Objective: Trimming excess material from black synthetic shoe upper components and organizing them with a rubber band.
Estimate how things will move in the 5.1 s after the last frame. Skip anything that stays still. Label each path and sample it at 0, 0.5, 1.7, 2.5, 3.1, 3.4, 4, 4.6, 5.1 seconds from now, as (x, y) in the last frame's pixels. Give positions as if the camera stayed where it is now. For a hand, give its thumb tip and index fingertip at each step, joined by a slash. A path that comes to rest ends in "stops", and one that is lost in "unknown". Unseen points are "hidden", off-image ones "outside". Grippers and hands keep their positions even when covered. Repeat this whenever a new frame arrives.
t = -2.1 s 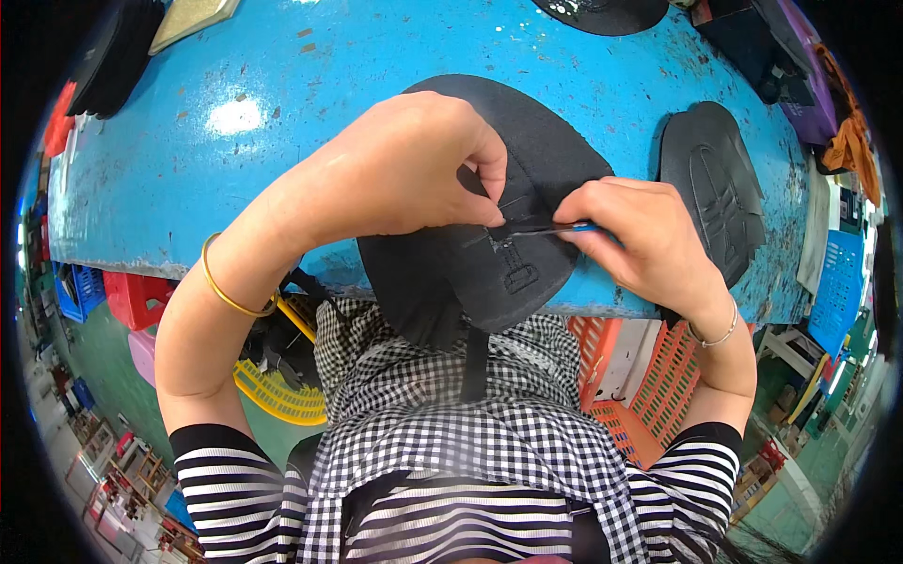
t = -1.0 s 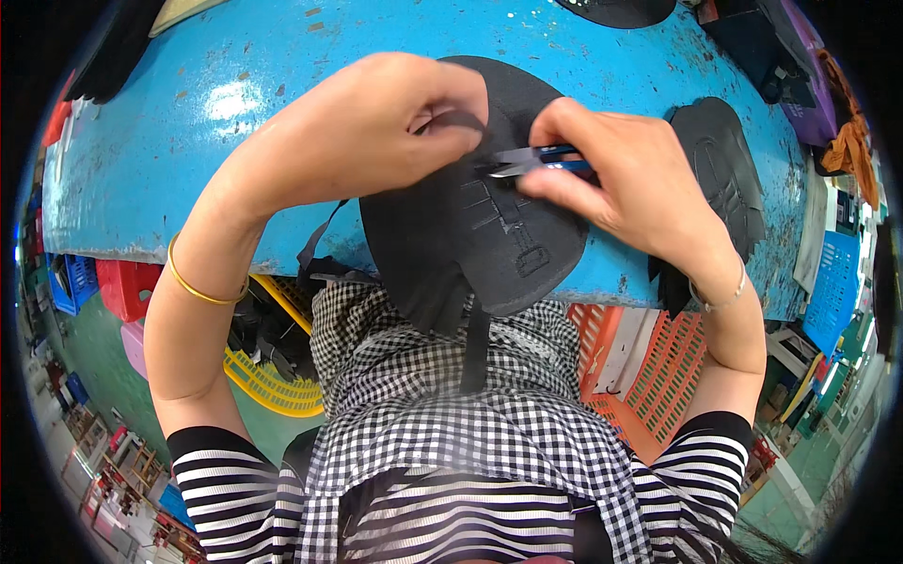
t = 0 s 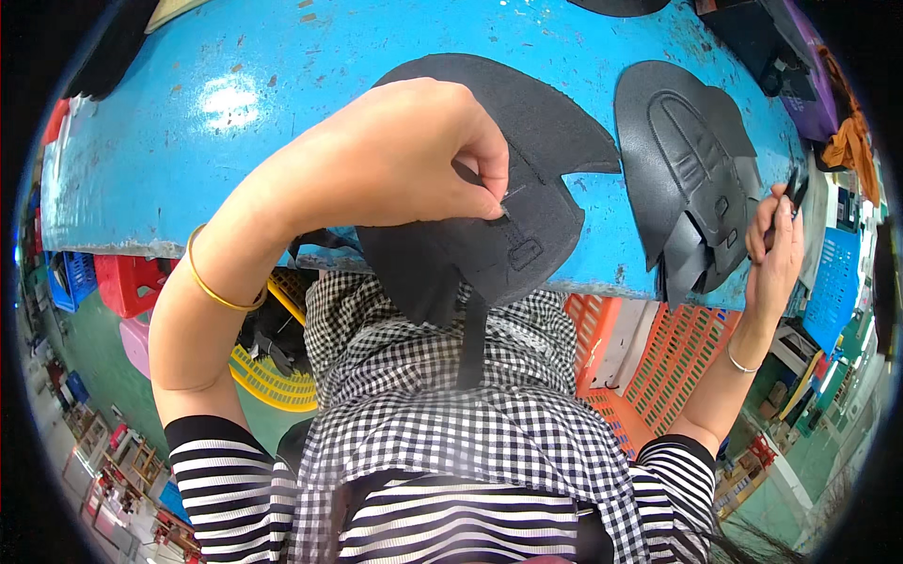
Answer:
blue-handled thread snips: (790, 200) (543, 211) (459, 240) (777, 184) (553, 205) (521, 156) (498, 211) (563, 194) (611, 183)
long black ribbon: (471, 176) (461, 169) (268, 98) (460, 162) (461, 161) (440, 145) (325, 120) (429, 130) (470, 168)
black shoe upper: (684, 169) (684, 130) (684, 130) hidden hidden hidden hidden hidden hidden
black shoe upper: (487, 190) (487, 190) (487, 190) (670, 170) (679, 123) (679, 123) (679, 123) hidden hidden
black shoe upper: hidden hidden hidden (477, 191) (477, 191) (477, 191) (455, 171) (709, 124) (681, 161)
left hand: (474, 205)/(470, 189) (435, 170)/(421, 149) outside/(307, 0) (476, 190)/(468, 176) (451, 164)/(426, 151) (446, 157)/(430, 142) (343, 74)/(358, 63) (475, 166)/(460, 159) (472, 181)/(461, 165)
right hand: (780, 203)/(769, 181) (567, 200)/(566, 198) (504, 238)/(483, 194) (769, 186)/(757, 166) (564, 204)/(559, 193) (531, 164)/(539, 138) (528, 211)/(514, 174) (783, 161)/(768, 127) (615, 193)/(615, 173)

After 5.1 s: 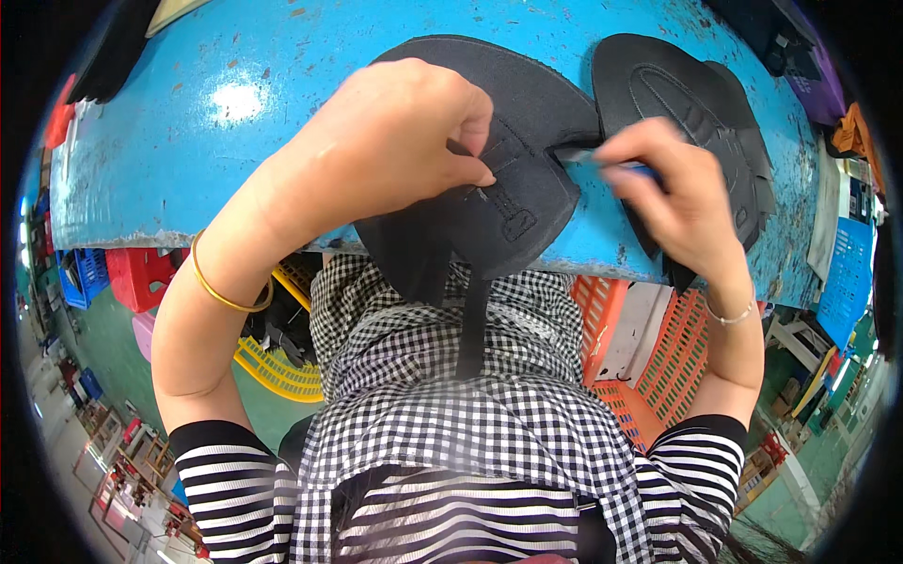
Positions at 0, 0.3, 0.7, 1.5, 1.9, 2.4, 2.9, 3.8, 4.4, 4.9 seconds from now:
blue-handled thread snips: (610, 161) (551, 183) (525, 125) (471, 221) (509, 246) (772, 208) (759, 200) (713, 175) (749, 206) (723, 171)
long black ribbon: (460, 149) (444, 137) (433, 124) (409, 99) (376, 69) (323, 122) (341, 110) (491, 236) (410, 231) (192, 413)
black shoe upper: (480, 169) (480, 169) (480, 169) (480, 169) (465, 153) (679, 154) (704, 152) (712, 157) stops
left hand: (462, 163)/(451, 147) (446, 144)/(429, 127) (441, 133)/(428, 119) (418, 107)/(415, 91) (381, 84)/(385, 77) (335, 56)/(351, 48) (350, 48)/(365, 41) (339, 316)/(346, 326) (179, 305)/(195, 309) unknown
right hand: (614, 171)/(613, 150) (558, 180)/(557, 163) (528, 135)/(535, 107) (516, 216)/(495, 187) (543, 232)/(526, 204) (766, 196)/(750, 190) (637, 101)/(635, 71) (683, 157)/(669, 174) (770, 181)/(752, 182) (716, 147)/(691, 151)

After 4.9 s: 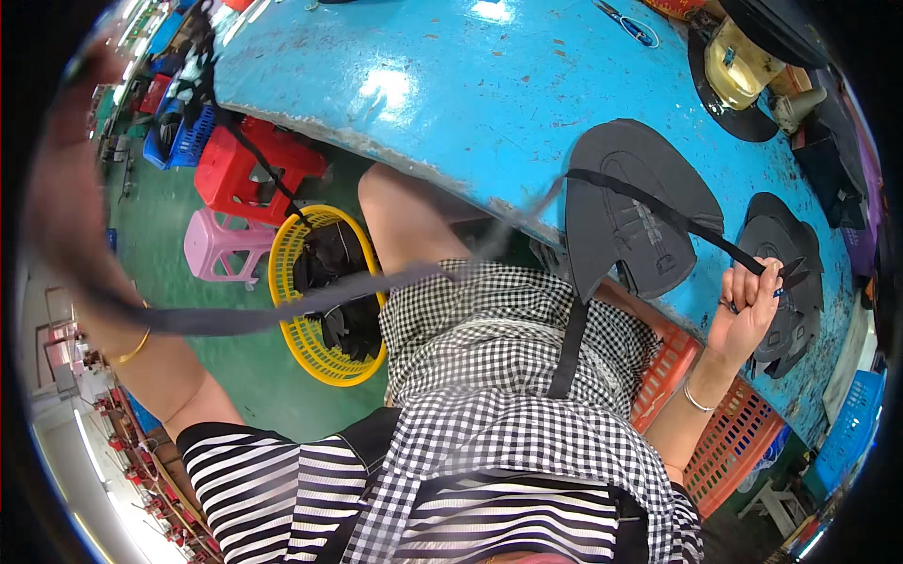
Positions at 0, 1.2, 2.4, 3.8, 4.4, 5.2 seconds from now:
blue-handled thread snips: (777, 283) (661, 274) (694, 274) (588, 281) (614, 274) (651, 263)
long black ribbon: (494, 240) (605, 264) (617, 231) (515, 184) (619, 195) (618, 211)
tangled bunch of black ribbon: (206, 70) (339, 67) stops
black shoe upper: (635, 209) (635, 209) (635, 209) (635, 209) (775, 267) (756, 257)
left hand: (71, 116)/(98, 74) (597, 263)/(596, 257) (618, 246)/(615, 233) (611, 150)/(609, 145) (623, 227)/(620, 215) (614, 217)/(615, 203)
right hand: (776, 267)/(761, 266) (614, 260)/(623, 246) (687, 278)/(694, 267) (613, 287)/(615, 254) (801, 317)/(805, 288) (656, 274)/(663, 262)

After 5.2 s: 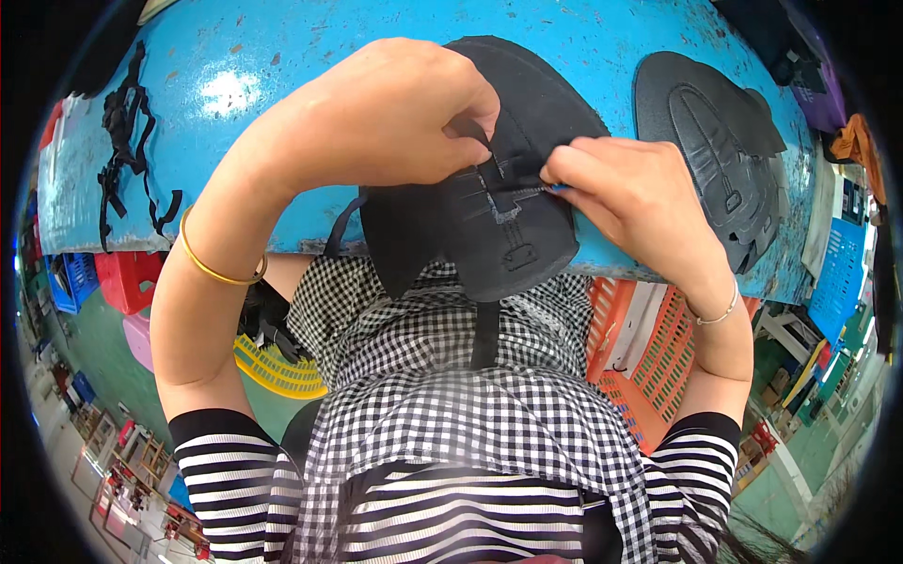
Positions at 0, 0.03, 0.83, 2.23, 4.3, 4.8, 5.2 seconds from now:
blue-handled thread snips: (547, 189) (544, 184) (474, 212) (551, 204) hidden (617, 191) (538, 194)
long black ribbon: (474, 135) (474, 135) (299, 156) (471, 138) (426, 106) (481, 150) (469, 133)
black shoe upper: (487, 176) (487, 176) (476, 151) (698, 133) hidden hidden hidden
black shoe upper: hidden hidden hidden (490, 171) (718, 122) (693, 124) (693, 124)
left hand: (471, 148)/(467, 126) (470, 146)/(467, 125) (395, 24)/(394, 27) (462, 146)/(457, 120) (459, 153)/(449, 142) (482, 171)/(468, 147) (465, 137)/(455, 117)
right hand: (559, 200)/(564, 185) (555, 193)/(559, 177) (508, 221)/(507, 187) (558, 203)/(561, 190) (762, 176)/(758, 152) (617, 194)/(619, 173) (547, 204)/(551, 192)

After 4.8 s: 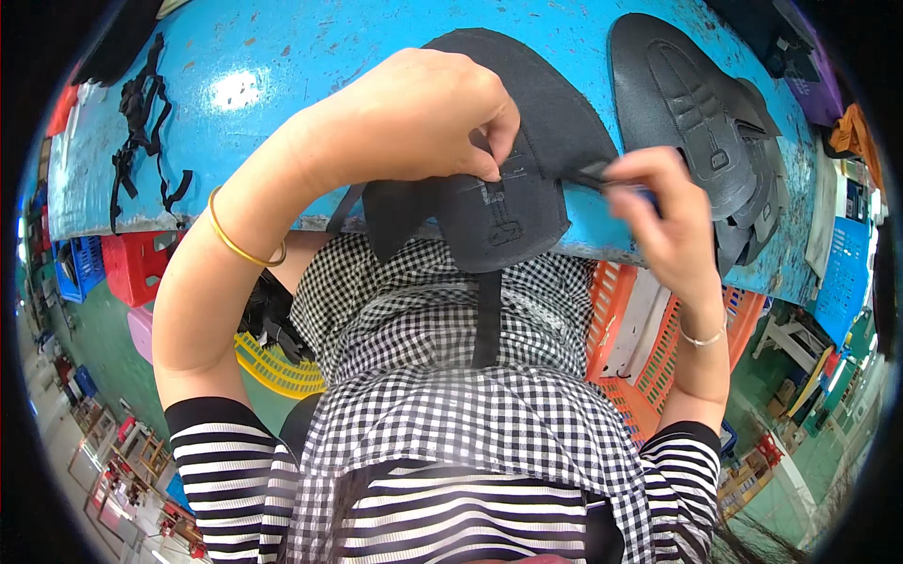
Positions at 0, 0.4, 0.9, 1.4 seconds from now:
blue-handled thread snips: (618, 183) (540, 187) (524, 142) (457, 207)
long black ribbon: (483, 144) (470, 126) (467, 113) (318, 149)
left hand: (483, 165)/(470, 141) (467, 130)/(457, 111) (458, 128)/(463, 111) outside
right hand: (618, 187)/(620, 165) (549, 197)/(552, 183) (526, 155)/(549, 128) (495, 217)/(483, 173)

